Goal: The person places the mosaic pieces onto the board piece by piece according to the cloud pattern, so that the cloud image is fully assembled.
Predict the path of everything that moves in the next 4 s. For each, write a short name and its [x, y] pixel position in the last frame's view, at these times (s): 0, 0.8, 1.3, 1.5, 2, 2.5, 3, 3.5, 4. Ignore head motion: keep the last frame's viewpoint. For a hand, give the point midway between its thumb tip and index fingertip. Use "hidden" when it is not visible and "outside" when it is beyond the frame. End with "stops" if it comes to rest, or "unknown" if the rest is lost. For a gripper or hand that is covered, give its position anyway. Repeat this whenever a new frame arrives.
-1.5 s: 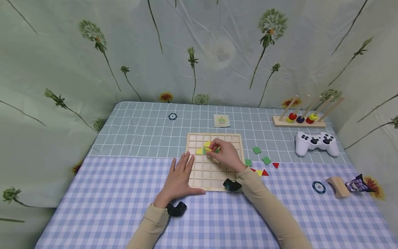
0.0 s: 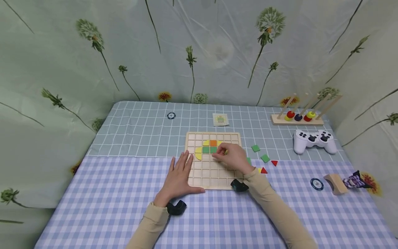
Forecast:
green square tile: [256, 148] [255, 147] [247, 147] [230, 150] [207, 157] stops
right hand: [214, 157] [256, 149] [245, 148] [230, 151] [207, 157] [204, 156] [214, 159] [241, 159] [245, 162]

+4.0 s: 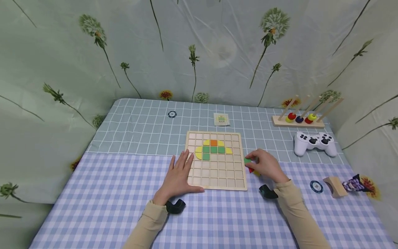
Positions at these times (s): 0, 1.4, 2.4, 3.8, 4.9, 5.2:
green square tile: [248, 161] [233, 156] [223, 157] [214, 157] stops
green square tile: [266, 159] [266, 159] [266, 159] [266, 159] [262, 156] [243, 153]
right hand: [245, 163] [232, 158] [222, 159] [224, 156] [258, 157] [240, 155]

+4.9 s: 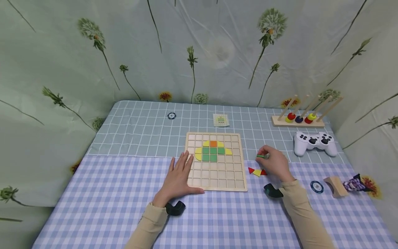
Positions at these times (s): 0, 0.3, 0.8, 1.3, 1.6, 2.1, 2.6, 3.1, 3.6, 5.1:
green square tile: [261, 156] [242, 154] [222, 157] stops
right hand: [257, 158] [240, 156] [220, 160] [218, 159] [218, 158] [218, 158] [217, 159] [221, 159] [222, 160] [256, 170]

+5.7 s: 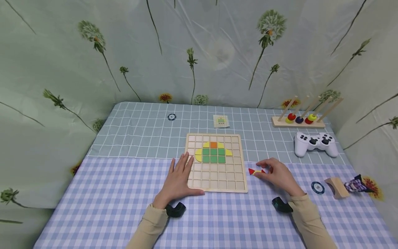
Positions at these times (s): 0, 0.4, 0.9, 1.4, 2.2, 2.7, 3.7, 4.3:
yellow quarter-circle tile: [257, 172] [260, 170] [260, 170] [255, 160] [230, 160] stops
right hand: [255, 171] [258, 172] [259, 173] [251, 162] [229, 158] [228, 159] [249, 170] [249, 173]

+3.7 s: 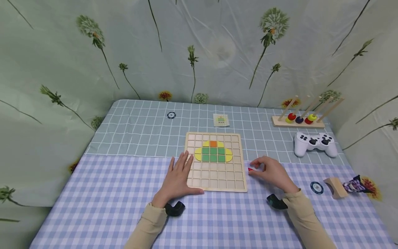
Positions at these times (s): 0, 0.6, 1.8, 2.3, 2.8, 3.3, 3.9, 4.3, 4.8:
red triangle tile: [251, 169] [250, 170] [249, 167] [239, 166] [217, 165] [202, 163] [205, 166] stops
right hand: [249, 170] [249, 172] [247, 170] [237, 169] [216, 168] [201, 166] [203, 166] [202, 166] [213, 166]

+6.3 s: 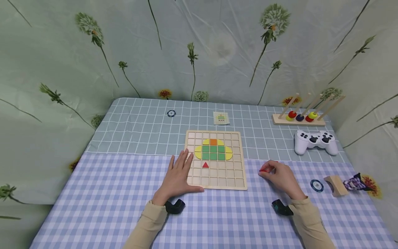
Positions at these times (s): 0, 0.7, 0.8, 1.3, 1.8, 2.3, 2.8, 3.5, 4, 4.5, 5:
red triangle tile: [262, 170] [225, 163] [221, 163] [213, 166] stops
red triangle tile: [274, 163] [274, 163] [274, 163] [274, 163] [274, 163] [274, 163] [274, 163] [279, 163] [278, 165] [274, 164] [247, 162]
right hand: [260, 172] [222, 166] [218, 166] [210, 165] [213, 167] [241, 164] [264, 162] [274, 161] [275, 167] [271, 167] [245, 164]

